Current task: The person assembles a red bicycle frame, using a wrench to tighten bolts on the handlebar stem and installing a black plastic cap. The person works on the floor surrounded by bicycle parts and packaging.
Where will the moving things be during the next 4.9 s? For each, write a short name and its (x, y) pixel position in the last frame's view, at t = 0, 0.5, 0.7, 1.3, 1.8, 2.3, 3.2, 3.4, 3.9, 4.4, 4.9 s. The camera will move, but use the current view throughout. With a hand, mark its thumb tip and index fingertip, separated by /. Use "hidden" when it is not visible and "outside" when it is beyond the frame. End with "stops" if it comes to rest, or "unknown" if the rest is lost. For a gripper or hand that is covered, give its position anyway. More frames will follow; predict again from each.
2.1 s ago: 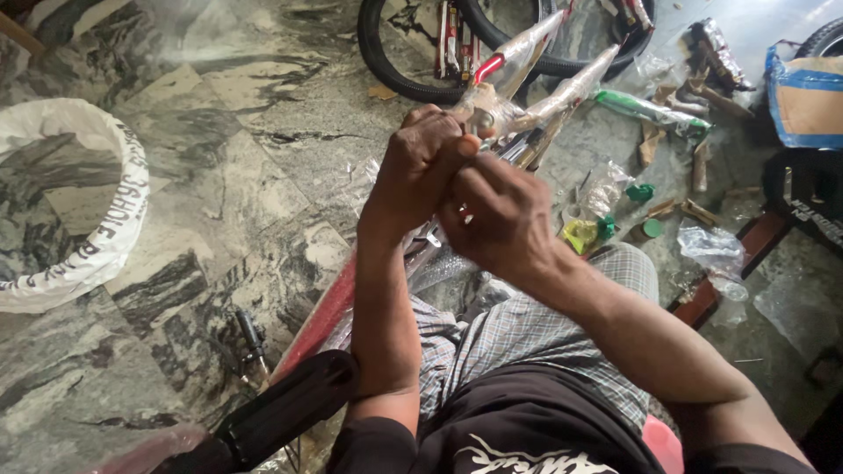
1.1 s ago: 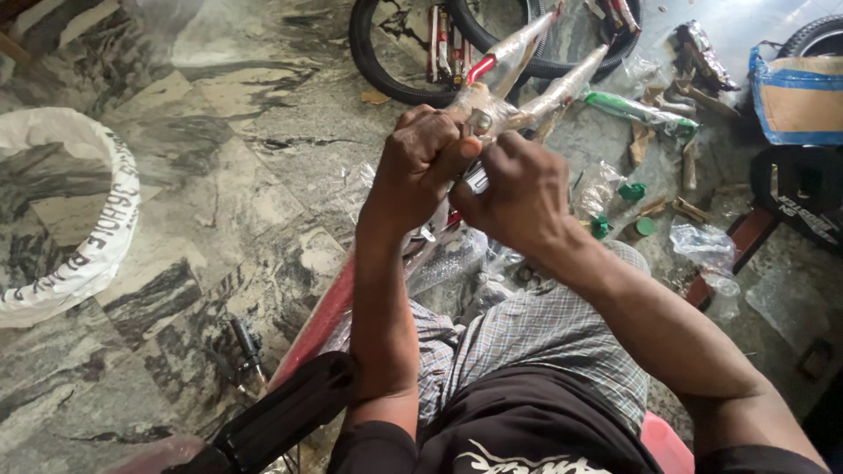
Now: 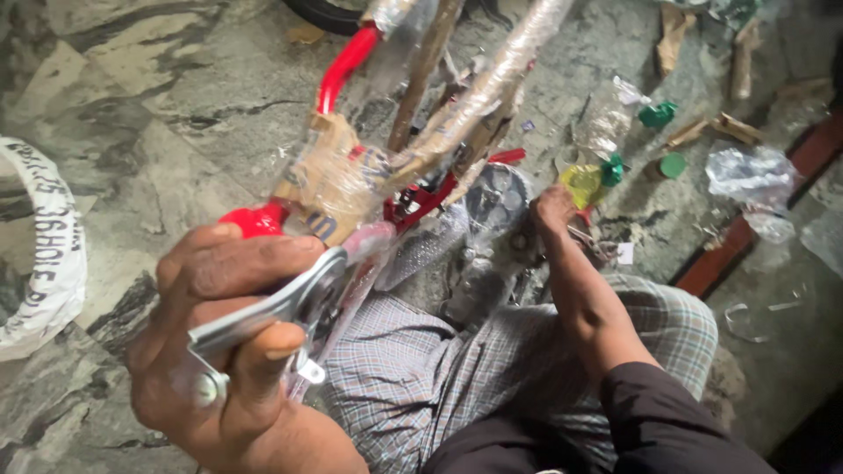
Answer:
red bicycle frame in plastic wrap: (356, 217) (343, 219) (340, 204) (322, 230) (300, 337) (288, 417) (279, 439) (285, 412) (331, 420) (326, 411) (329, 413)
large flat steel wrench: hidden hidden hidden (553, 199) (534, 227) (399, 331) (433, 220) (454, 255) (293, 441) (308, 403) (322, 395)
silver metal bracket: (263, 313) (285, 339) (284, 322) (281, 319) (269, 324) (233, 358) (247, 377) (256, 341) (253, 366) (268, 370) (259, 363)
left hand: (296, 330)/(297, 299) (302, 354)/(311, 328) (293, 352)/(313, 319) (306, 323)/(293, 303) (285, 329)/(272, 332) (242, 416)/(279, 334) (229, 413)/(265, 345) (266, 382)/(268, 326) (271, 406)/(278, 351) (282, 379)/(281, 364) (249, 394)/(271, 325)
right hand: (545, 189)/(549, 190) (533, 178)/(559, 163) (517, 168)/(544, 138) (550, 153)/(553, 152) (594, 179)/(577, 185) (401, 329)/(386, 335) (397, 252)/(433, 216) (421, 278)/(430, 266) (328, 373)/(290, 402) (337, 346)/(308, 380) (333, 344)/(310, 374)

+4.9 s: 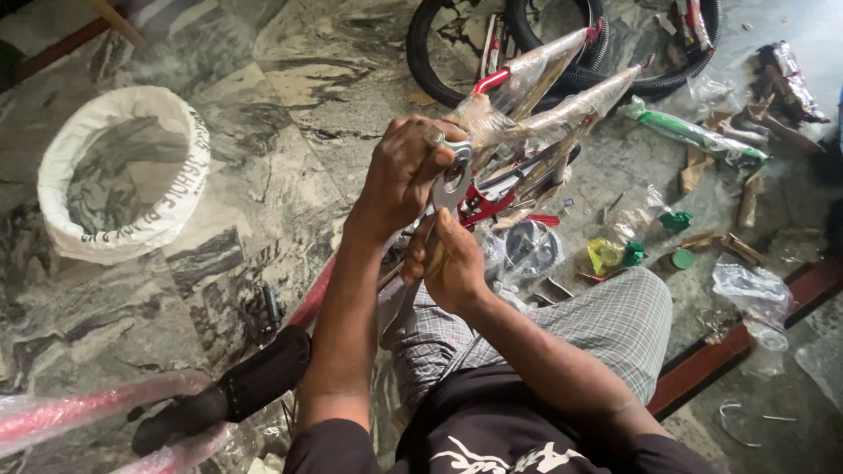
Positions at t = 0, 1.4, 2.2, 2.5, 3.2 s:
red bicycle frame in plastic wrap: (470, 198) (460, 193) (435, 207) (430, 207) (438, 212)
large flat steel wrench: (424, 250) (425, 248) (531, 171) (537, 186) (459, 267)
silver metal bracket: (452, 147) (450, 137) (450, 130) (446, 128) (468, 116)
left hand: (452, 149)/(457, 138) (458, 155)/(443, 153) (452, 145)/(443, 153) (448, 145)/(433, 155) (464, 143)/(454, 159)
right hand: (447, 212)/(422, 232) (433, 255)/(407, 272) (511, 178)/(534, 189) (519, 187)/(540, 198) (476, 241)/(454, 264)

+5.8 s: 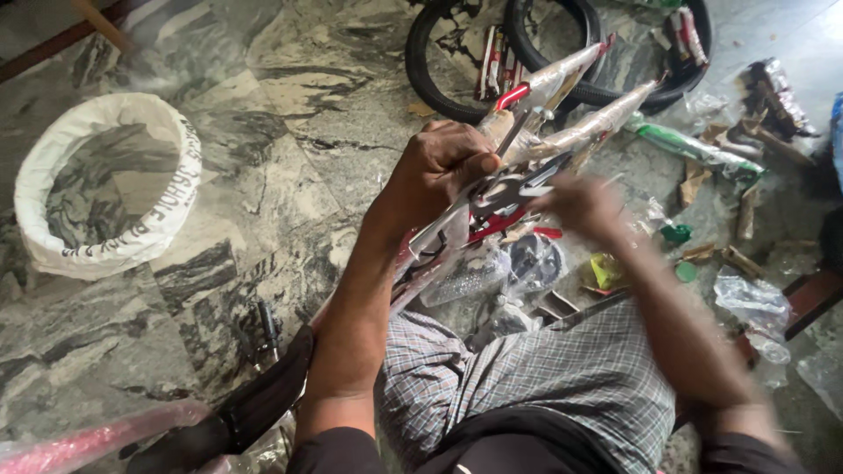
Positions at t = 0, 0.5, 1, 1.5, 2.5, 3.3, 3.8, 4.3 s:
red bicycle frame in plastic wrap: (454, 224) (461, 230) (462, 232) (462, 227) (466, 226) (488, 220) (469, 226) (473, 217)
large flat steel wrench: (547, 194) (529, 243) (563, 178) (556, 230) (565, 177) (444, 254) (596, 148) (531, 240)
right hand: (552, 212)/(550, 209) (525, 235)/(519, 253) (539, 192)/(569, 197) (561, 206)/(556, 229) (553, 193)/(566, 200) (466, 250)/(435, 274) (555, 168)/(567, 164) (537, 230)/(526, 260)

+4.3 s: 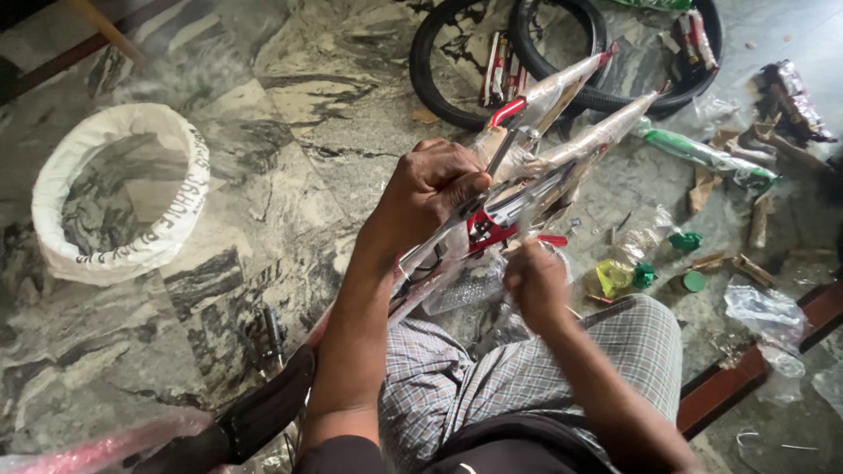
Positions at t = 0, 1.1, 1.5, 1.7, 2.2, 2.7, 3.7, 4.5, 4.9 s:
red bicycle frame in plastic wrap: (454, 234) (445, 250) (446, 245) (465, 232) (468, 232) (474, 233) (444, 245) (468, 239) (444, 247)
large flat steel wrench: (524, 250) (624, 133) (552, 231) (473, 264) (461, 256) (438, 276) (548, 211) (439, 270) (475, 229)
silver metal bracket: (502, 151) (498, 156) (497, 152) (496, 152) (499, 151) (503, 152) (493, 150) (492, 155) (472, 167)
left hand: (492, 183)/(479, 187) (487, 181)/(475, 190) (485, 179)/(473, 187) (481, 181)/(470, 189) (486, 182)/(474, 186) (490, 184)/(479, 186) (483, 175)/(474, 187) (486, 182)/(475, 185) (468, 191)/(461, 198)
right hand: (531, 240)/(519, 271) (568, 182)/(603, 147) (552, 231)/(545, 247) (475, 263)/(472, 277) (474, 253)/(462, 273) (457, 268)/(427, 290) (538, 206)/(561, 226) (454, 255)/(424, 290) (476, 235)/(461, 246)

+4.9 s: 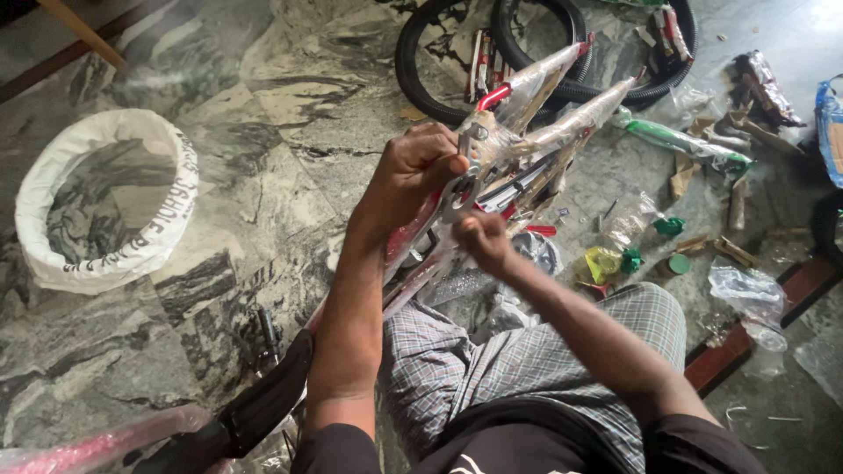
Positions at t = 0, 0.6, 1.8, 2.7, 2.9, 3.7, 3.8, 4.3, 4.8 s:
red bicycle frame in plastic wrap: (441, 224) (447, 224) (445, 218) (481, 209) (476, 207) (483, 207) (484, 208) (479, 222) (477, 220)
large flat steel wrench: (468, 217) (515, 187) (517, 201) (397, 212) (391, 197) (392, 184) (391, 194) (393, 224) (399, 232)
silver metal bracket: (466, 145) (462, 153) (485, 141) (526, 124) stops
left hand: (464, 166)/(456, 178) (444, 150)/(452, 166) (486, 122)/(454, 156) (437, 190)/(418, 190) (451, 182)/(429, 181) (450, 181)/(440, 183) (446, 182)/(436, 183) (453, 198)/(428, 200) (452, 207)/(431, 204)
right hand: (470, 222)/(455, 236) (501, 195)/(519, 193) (508, 201)/(512, 212) (525, 139)/(530, 118) (515, 125)/(521, 105) (489, 180)/(521, 109) (491, 179)/(522, 109) (497, 172)/(522, 125) (495, 174)/(525, 129)

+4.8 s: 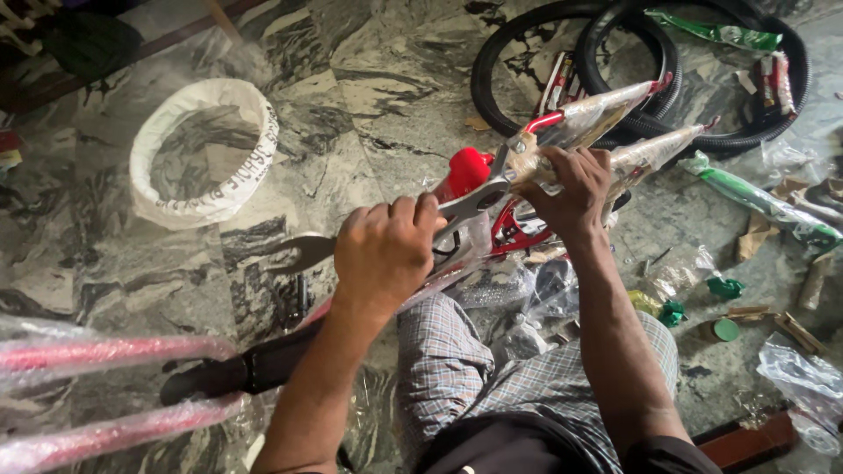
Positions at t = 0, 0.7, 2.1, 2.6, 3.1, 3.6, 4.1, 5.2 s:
red bicycle frame in plastic wrap: (478, 234) (470, 236) (476, 210) (476, 207) (477, 210) (466, 226) (458, 229) (475, 235)
large flat steel wrench: (389, 229) (385, 235) (394, 251) (395, 261) (398, 271) (436, 346) (468, 341) (412, 251)
left hand: (442, 216)/(424, 209) (435, 220)/(412, 216) (348, 278)/(363, 278) (359, 285)/(371, 278) (379, 293)/(387, 277) (400, 330)/(403, 321) (437, 348)/(434, 346) (406, 262)/(395, 264)

